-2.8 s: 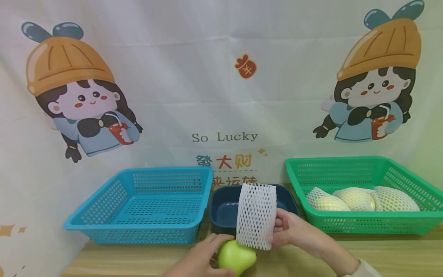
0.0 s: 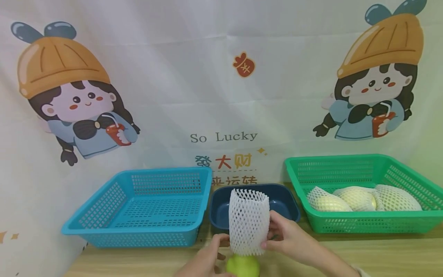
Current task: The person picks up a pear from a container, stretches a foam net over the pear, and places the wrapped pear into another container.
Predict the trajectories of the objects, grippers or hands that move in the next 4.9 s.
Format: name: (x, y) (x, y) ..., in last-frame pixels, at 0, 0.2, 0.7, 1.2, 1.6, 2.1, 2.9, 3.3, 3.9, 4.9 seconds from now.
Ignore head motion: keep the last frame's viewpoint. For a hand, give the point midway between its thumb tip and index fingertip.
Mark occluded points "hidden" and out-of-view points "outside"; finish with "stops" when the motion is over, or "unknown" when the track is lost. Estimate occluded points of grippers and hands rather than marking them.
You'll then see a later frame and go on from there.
white foam net: (248, 222) (245, 226) (241, 230) (241, 236) (241, 239) (242, 248) (245, 250) (243, 249) (242, 249) (243, 257)
right hand: (250, 226) (250, 231) (247, 235) (245, 241) (247, 244) (249, 250) (251, 260) (254, 242) (241, 251) (242, 257)

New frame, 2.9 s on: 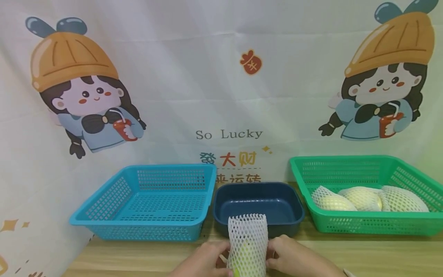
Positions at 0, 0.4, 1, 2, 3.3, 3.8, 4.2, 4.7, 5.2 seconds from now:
white foam net: (248, 246) (246, 245) (245, 246) (246, 253) (248, 248) (245, 254) (248, 257) stops
left hand: (230, 256) (226, 260) (236, 245) (234, 257) (232, 246) (226, 254) (228, 257) (230, 252) (232, 252)
right hand: (254, 256) (257, 239) (244, 247) (245, 253) (247, 253) (255, 268) unknown

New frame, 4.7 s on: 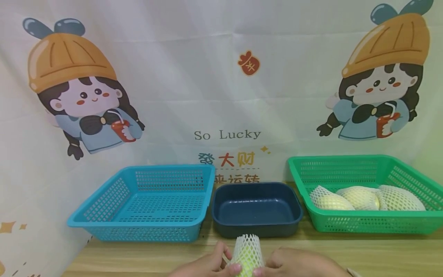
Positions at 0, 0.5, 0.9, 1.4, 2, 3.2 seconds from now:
green pear: (247, 264) (246, 264) (247, 264) (247, 262) (251, 243) hidden
white foam net: (247, 258) (246, 258) (247, 258) (247, 255) (251, 239) hidden
left hand: (229, 253) (230, 252) (231, 255) (232, 252) (231, 227) unknown
right hand: (254, 268) (257, 267) (255, 267) (252, 265) (248, 224) unknown

